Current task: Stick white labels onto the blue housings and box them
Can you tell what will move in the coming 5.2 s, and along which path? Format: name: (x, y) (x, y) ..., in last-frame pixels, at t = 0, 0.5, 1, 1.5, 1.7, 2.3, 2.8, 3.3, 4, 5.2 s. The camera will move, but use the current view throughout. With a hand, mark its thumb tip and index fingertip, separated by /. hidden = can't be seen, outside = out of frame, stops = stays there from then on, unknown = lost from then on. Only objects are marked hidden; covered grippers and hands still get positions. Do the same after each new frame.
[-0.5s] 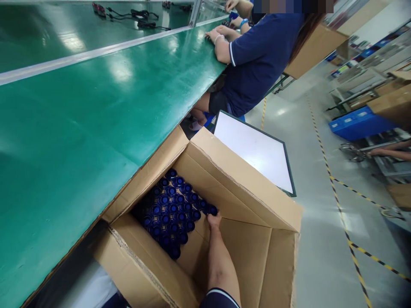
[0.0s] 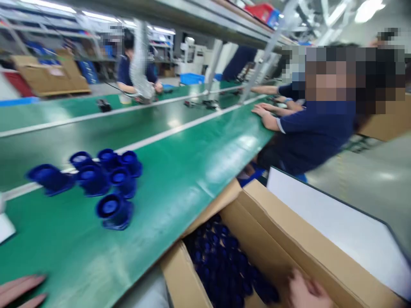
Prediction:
blue plastic housing: (50, 179) (50, 179) (50, 179) (50, 179) (50, 179) (13, 195) (11, 272) (9, 282) (9, 288) (10, 273)
right hand: (287, 254)/(303, 258) (51, 257)/(52, 255) outside outside outside outside (18, 223)/(23, 191) outside/(22, 193) outside outside

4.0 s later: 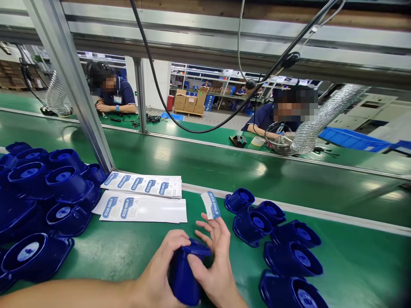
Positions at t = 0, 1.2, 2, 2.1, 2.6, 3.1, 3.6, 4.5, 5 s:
blue plastic housing: (187, 272) (184, 255) (185, 257) (186, 256) (179, 251) (180, 253) stops
white and blue label: (211, 204) (219, 231) (214, 219) (222, 213) (199, 256) (194, 257) stops
left hand: (197, 300)/(188, 246) (192, 280)/(185, 230) (195, 291)/(185, 230) (193, 282)/(185, 230) (183, 264)/(187, 226) (184, 267)/(187, 227) stops
right hand: (192, 250)/(216, 218) (213, 249)/(225, 235) (187, 267)/(217, 220) (203, 252)/(223, 224) (205, 253)/(213, 266) (199, 255)/(208, 270) (198, 255)/(207, 270) (197, 257)/(206, 269) (199, 258)/(207, 270)

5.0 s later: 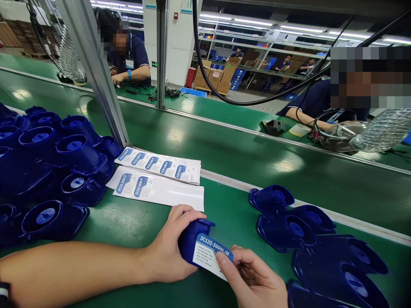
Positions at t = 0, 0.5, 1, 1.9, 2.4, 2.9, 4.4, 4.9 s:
blue plastic housing: (195, 240) (194, 241) (195, 242) (205, 254) (211, 231) (209, 234) (210, 249) (211, 251)
white and blue label: (213, 255) (212, 254) (209, 252) (213, 264) (218, 233) (215, 236) (216, 252) (218, 253)
left hand: (200, 260)/(207, 219) (199, 261)/(208, 219) (198, 262)/(207, 220) (195, 264)/(216, 237) (205, 268)/(196, 213) (204, 253)/(208, 217) (212, 261)/(210, 233) (214, 256)/(212, 237)
right hand: (218, 256)/(226, 269) (218, 255)/(226, 269) (219, 250)/(224, 264) (197, 270)/(209, 227) (211, 250)/(220, 217) (210, 256)/(213, 218) (218, 270)/(210, 227) (221, 266)/(212, 235)

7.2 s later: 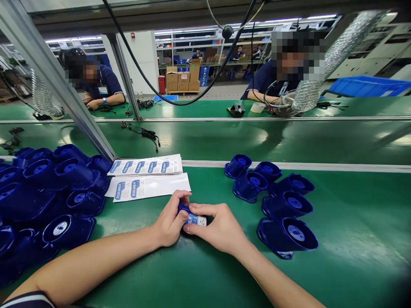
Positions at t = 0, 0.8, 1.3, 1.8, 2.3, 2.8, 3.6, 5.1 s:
blue plastic housing: (191, 219) (192, 225) (192, 223) (191, 206) (186, 207) (187, 206) (193, 202) (187, 229)
white and blue label: (196, 221) (193, 230) (196, 230) (194, 214) (183, 217) (185, 214) (193, 206) hidden
left hand: (186, 211)/(192, 196) (188, 213)/(192, 198) (175, 223)/(183, 198) unknown
right hand: (184, 229)/(182, 213) (197, 220)/(198, 212) (201, 217)/(192, 206) (205, 213)/(194, 190) (191, 216)/(189, 194) (194, 211)/(191, 193) (203, 196)/(193, 188) (179, 207)/(171, 196)

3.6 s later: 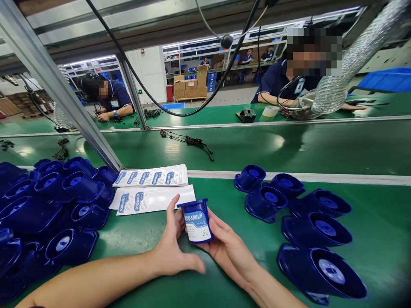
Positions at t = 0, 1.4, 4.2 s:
blue plastic housing: (196, 221) (188, 256) (188, 256)
blue plastic housing: (265, 203) (265, 203) (200, 213)
white and blue label: (141, 201) (141, 201) (199, 182)
left hand: (204, 253)/(177, 194) (192, 224)/(190, 197) (181, 224)/(186, 197)
right hand: (207, 216)/(197, 204) (180, 228)/(172, 214) (198, 222)/(209, 195)

